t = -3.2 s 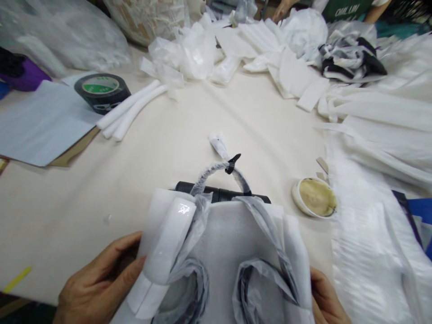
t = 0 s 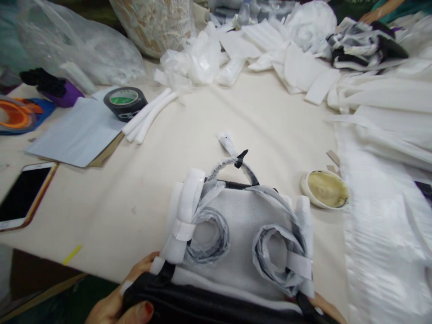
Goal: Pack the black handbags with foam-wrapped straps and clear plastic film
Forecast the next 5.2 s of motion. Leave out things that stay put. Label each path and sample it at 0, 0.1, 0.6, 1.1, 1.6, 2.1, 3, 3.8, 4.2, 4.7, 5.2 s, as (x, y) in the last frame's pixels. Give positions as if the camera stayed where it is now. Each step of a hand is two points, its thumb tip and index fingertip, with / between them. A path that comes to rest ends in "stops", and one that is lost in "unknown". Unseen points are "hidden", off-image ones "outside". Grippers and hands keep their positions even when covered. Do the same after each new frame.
black handbag with foam-wrapped straps: hidden hidden hidden (231, 270) (230, 275) (226, 286) (228, 265) (227, 221) (224, 209) (222, 199) (224, 193)

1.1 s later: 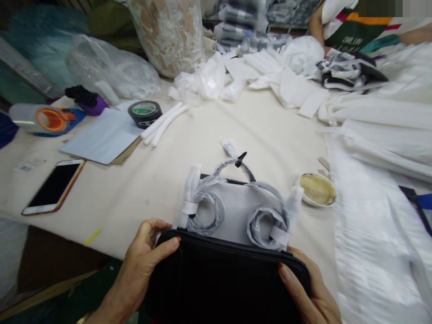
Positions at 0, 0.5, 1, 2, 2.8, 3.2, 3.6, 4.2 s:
black handbag with foam-wrapped straps: (231, 252) (230, 252) (226, 257) (228, 243) (228, 211) (226, 202) (224, 195) (225, 190)
left hand: (177, 234)/(166, 225) (181, 236)/(179, 221) (180, 250)/(187, 240) (233, 205)/(242, 189) (245, 168)/(244, 177) unknown

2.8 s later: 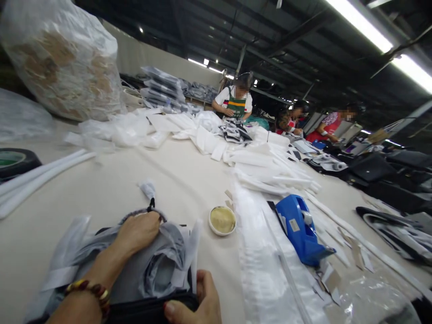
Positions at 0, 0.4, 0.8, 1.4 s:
black handbag with foam-wrapped straps: (125, 286) (127, 272) (129, 260) (131, 253)

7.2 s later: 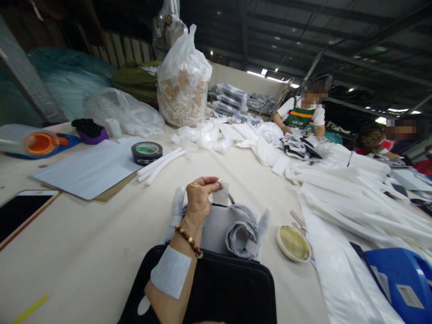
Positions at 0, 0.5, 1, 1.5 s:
black handbag with foam-wrapped straps: (211, 265) (211, 265) (211, 272) (211, 279)
white wrapping strip: (221, 193) (222, 195) (227, 226) (212, 262)
left hand: (221, 184)/(217, 180) (224, 184)/(219, 172) (219, 238)/(217, 215) (210, 306)/(221, 314)

